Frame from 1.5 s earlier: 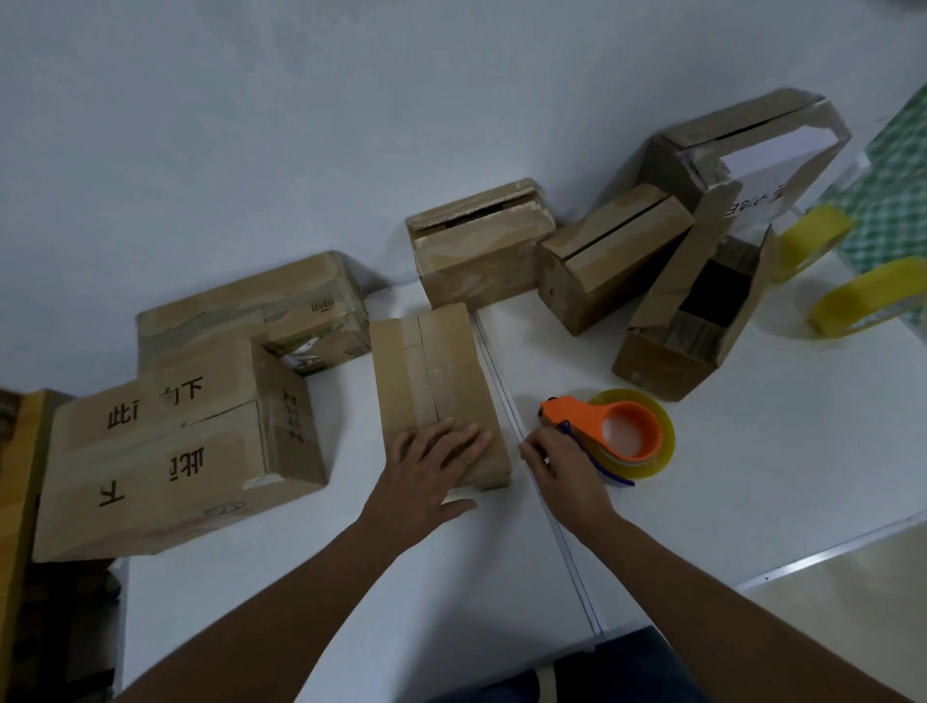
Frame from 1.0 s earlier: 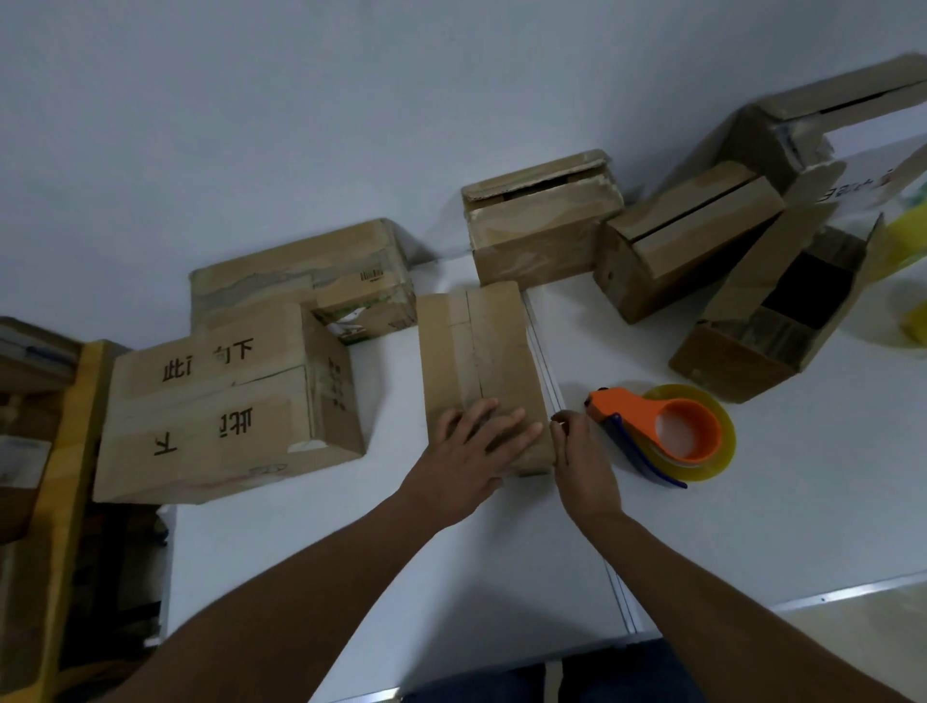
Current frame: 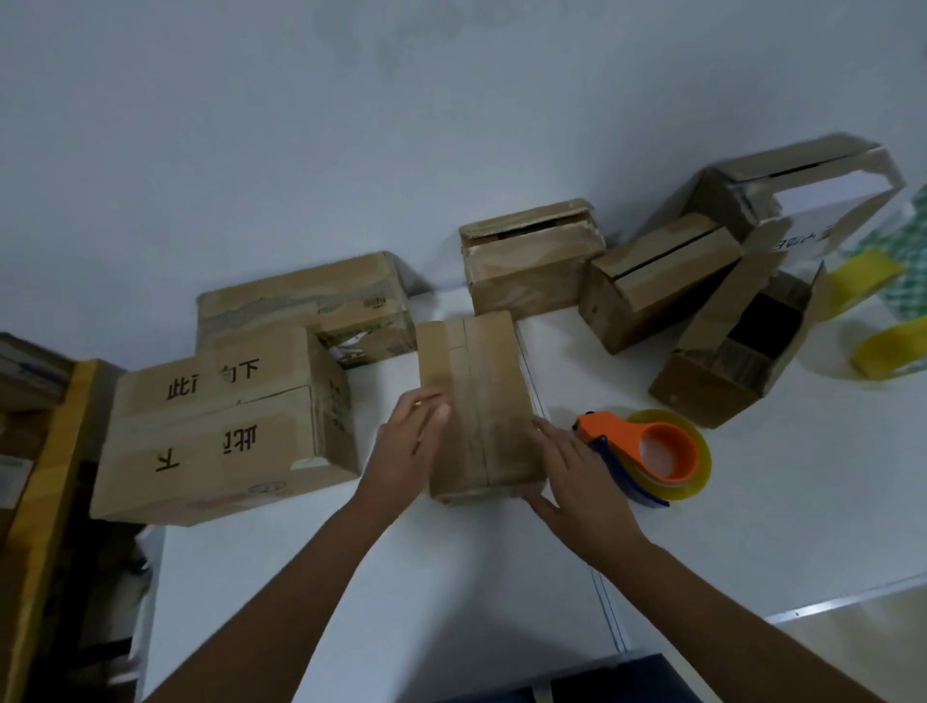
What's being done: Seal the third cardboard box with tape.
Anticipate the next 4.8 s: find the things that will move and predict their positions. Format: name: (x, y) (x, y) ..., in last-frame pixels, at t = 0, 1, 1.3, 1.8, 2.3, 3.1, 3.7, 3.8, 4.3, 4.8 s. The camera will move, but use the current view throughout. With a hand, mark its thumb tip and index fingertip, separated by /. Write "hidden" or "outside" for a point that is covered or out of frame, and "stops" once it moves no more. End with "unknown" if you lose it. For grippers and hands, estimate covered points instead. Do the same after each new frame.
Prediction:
long taped cardboard box: (479, 404) (479, 404) (479, 404) (479, 404) (479, 404) (479, 404) (478, 422) (475, 424) (445, 435) (469, 408)
left hand: (441, 404)/(454, 396) (404, 480)/(414, 485) (415, 473)/(423, 474) (411, 482)/(420, 471) (441, 484)/(422, 438) (400, 458)/(404, 402) (416, 460)/(474, 436) (440, 464)/(472, 439) (462, 481)/(444, 416) (470, 481)/(466, 424)
right hand: (518, 488)/(526, 425) (448, 493)/(441, 430) (445, 490)/(439, 430) (443, 487)/(440, 426) (443, 490)/(441, 428) (492, 431)/(512, 388) (547, 430)/(566, 396) (545, 427)/(560, 396) (541, 454)/(542, 439) (618, 480)/(643, 449)

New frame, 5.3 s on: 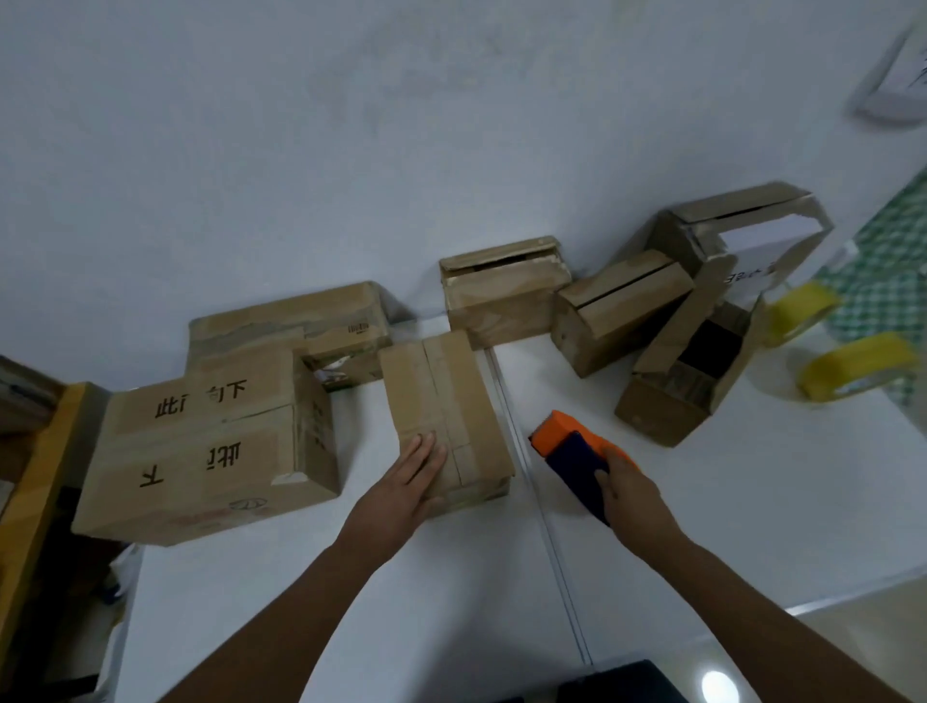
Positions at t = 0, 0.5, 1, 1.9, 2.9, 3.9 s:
orange and blue tape dispenser: (584, 461) (559, 478) (543, 489) (542, 491) (581, 454) (576, 442)
left hand: (440, 491)/(441, 439) (478, 436)/(494, 448) (480, 466)/(493, 462) (482, 461)/(495, 462) (396, 470)/(400, 474) (417, 470)/(397, 490)
right hand: (601, 472)/(594, 460) (561, 455)/(569, 458) (539, 462)/(550, 463) (534, 457)/(543, 457) (559, 432)/(589, 431) (554, 425)/(583, 417)

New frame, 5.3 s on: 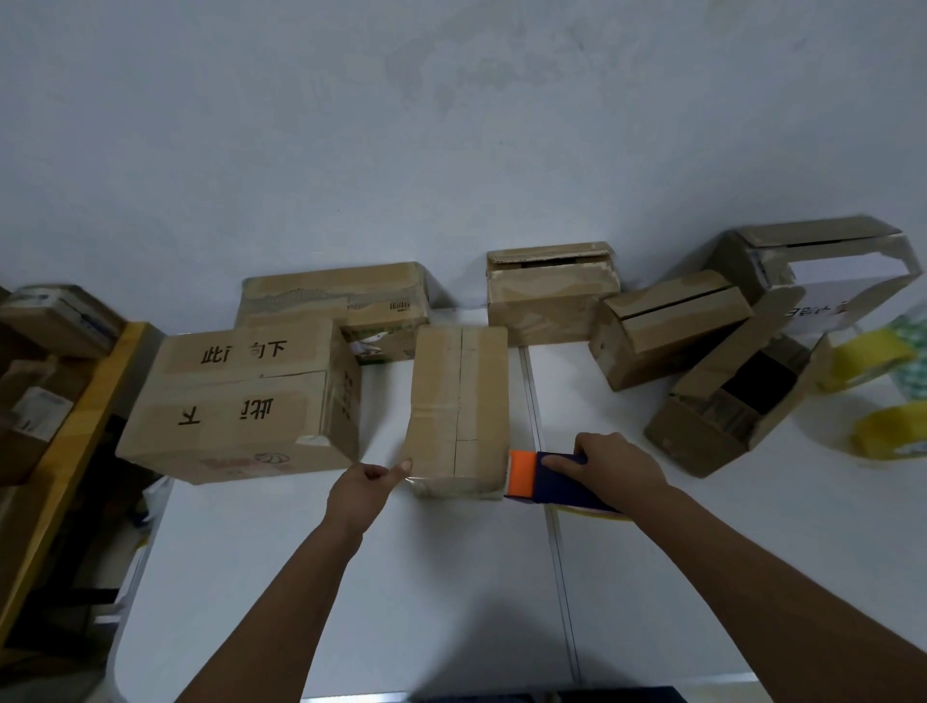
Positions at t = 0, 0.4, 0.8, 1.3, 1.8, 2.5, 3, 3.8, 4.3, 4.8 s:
long taped cardboard box: (459, 410) (459, 410) (459, 410) (469, 396) (473, 395) (462, 392) (466, 401) stops
orange and blue tape dispenser: (563, 481) (564, 481) (563, 484) (571, 482) (600, 490) (569, 467) (623, 462) (624, 471) stops
left hand: (407, 458)/(392, 475) (438, 492)/(453, 450) (466, 462)/(478, 446) (500, 459)/(512, 423) (501, 458)/(509, 425) (504, 452)/(505, 421) (505, 453)/(516, 416) (497, 472)/(508, 429) (478, 508)/(492, 436) (499, 495)/(504, 434)
right hand: (543, 455)/(577, 460) (544, 454)/(579, 460) (546, 459)/(579, 465) (555, 458)/(585, 459) (589, 467)/(613, 469) (566, 445)/(591, 448) (603, 477)/(629, 459) (544, 473)/(542, 484) (544, 475)/(543, 481) (542, 471)/(538, 474)

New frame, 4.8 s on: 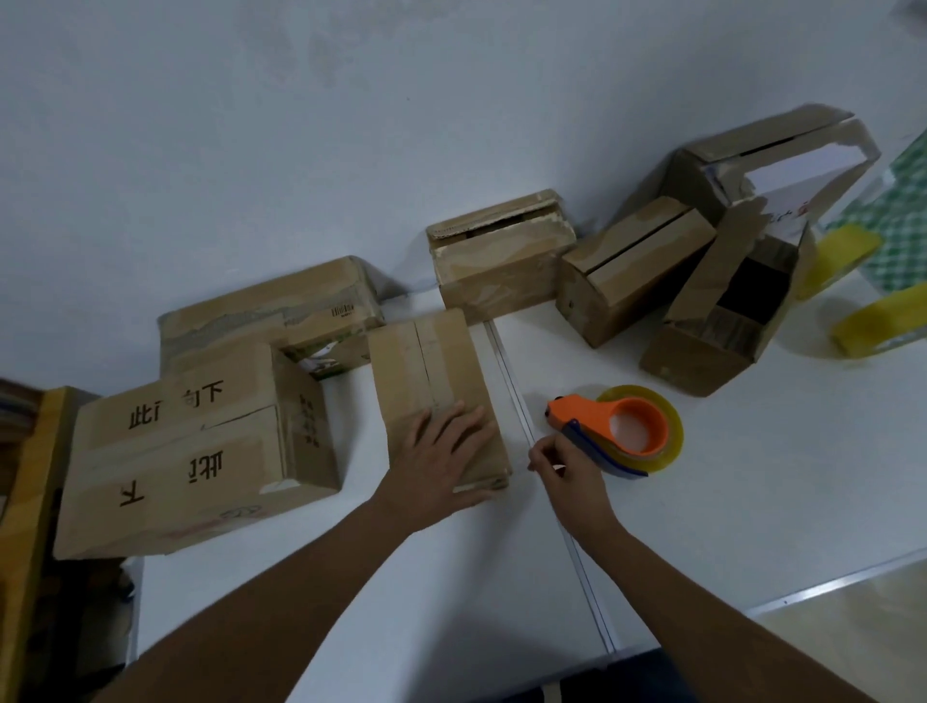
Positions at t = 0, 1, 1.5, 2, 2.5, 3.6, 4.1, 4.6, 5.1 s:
long taped cardboard box: (436, 400) (436, 400) (436, 400) (436, 400) (436, 400) (436, 400) (436, 400) (439, 426) (430, 489)
left hand: (495, 494)/(486, 426) (483, 493)/(483, 420) (495, 504)/(495, 435) (344, 480)/(365, 474) (374, 513)/(383, 509) (388, 487)/(398, 480) (410, 497)/(394, 486) (390, 465)/(375, 445) (467, 524)/(451, 442)
right hand: (535, 456)/(531, 461) (507, 479)/(507, 454) (494, 494)/(514, 478) (413, 505)/(409, 442) (418, 509)/(412, 443) (407, 504)/(402, 437) (437, 514)/(403, 436) (461, 450)/(464, 414) (521, 460)/(526, 429)

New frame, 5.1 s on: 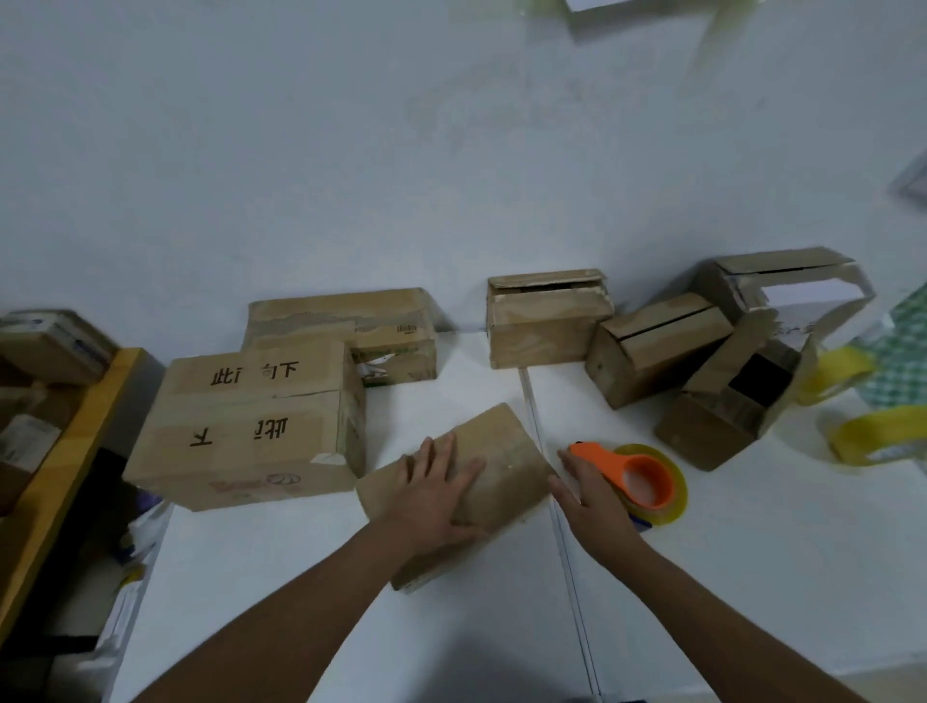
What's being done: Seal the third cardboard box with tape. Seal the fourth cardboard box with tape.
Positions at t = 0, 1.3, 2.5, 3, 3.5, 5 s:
long taped cardboard box: (456, 493) (285, 554) stops
orange and blue tape dispenser: (632, 483) (626, 479) (839, 359) (699, 407) (677, 416) (626, 437)
small cardboard box with loose flaps: (739, 394) (739, 394) (706, 414) (621, 471) (621, 480) (632, 479)
left hand: (485, 529)/(482, 455) (495, 493)/(497, 493) (682, 385)/(686, 362) (606, 449)/(602, 419) (598, 462)/(606, 437) (518, 400)/(538, 403)
right hand: (547, 476)/(552, 454) (608, 506)/(618, 476) (912, 334)/(889, 360) (749, 375)/(733, 397) (702, 366)/(699, 394) (624, 382)/(634, 410)

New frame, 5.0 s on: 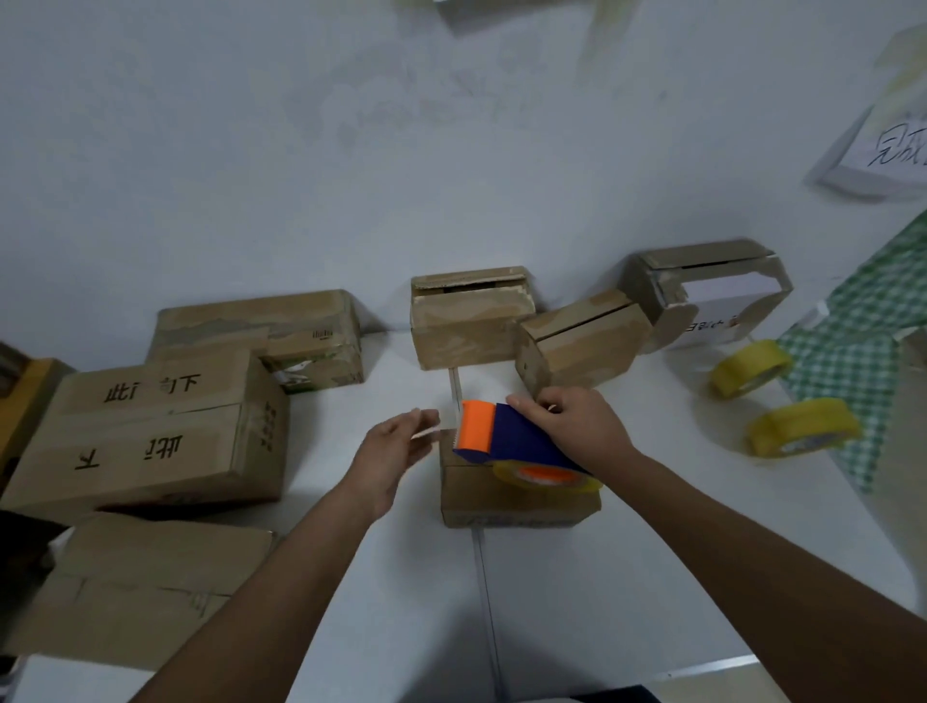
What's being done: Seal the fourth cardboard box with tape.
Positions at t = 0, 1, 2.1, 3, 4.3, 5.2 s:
orange and blue tape dispenser: (524, 445) (520, 446) (517, 452) (576, 447) (548, 454) (542, 455)
small cardboard box with loose flaps: (519, 490) (519, 490) (536, 496) (541, 486) stops
left hand: (417, 410)/(439, 413) (436, 422)/(450, 432) (466, 463)/(461, 463) (466, 452)/(469, 469) (421, 449)/(423, 473) (438, 510)/(444, 494)
right hand: (511, 393)/(530, 418) (501, 395)/(523, 421) (488, 404)/(523, 428) (544, 403)/(595, 427) (519, 419)/(565, 431) (515, 418)/(568, 432)

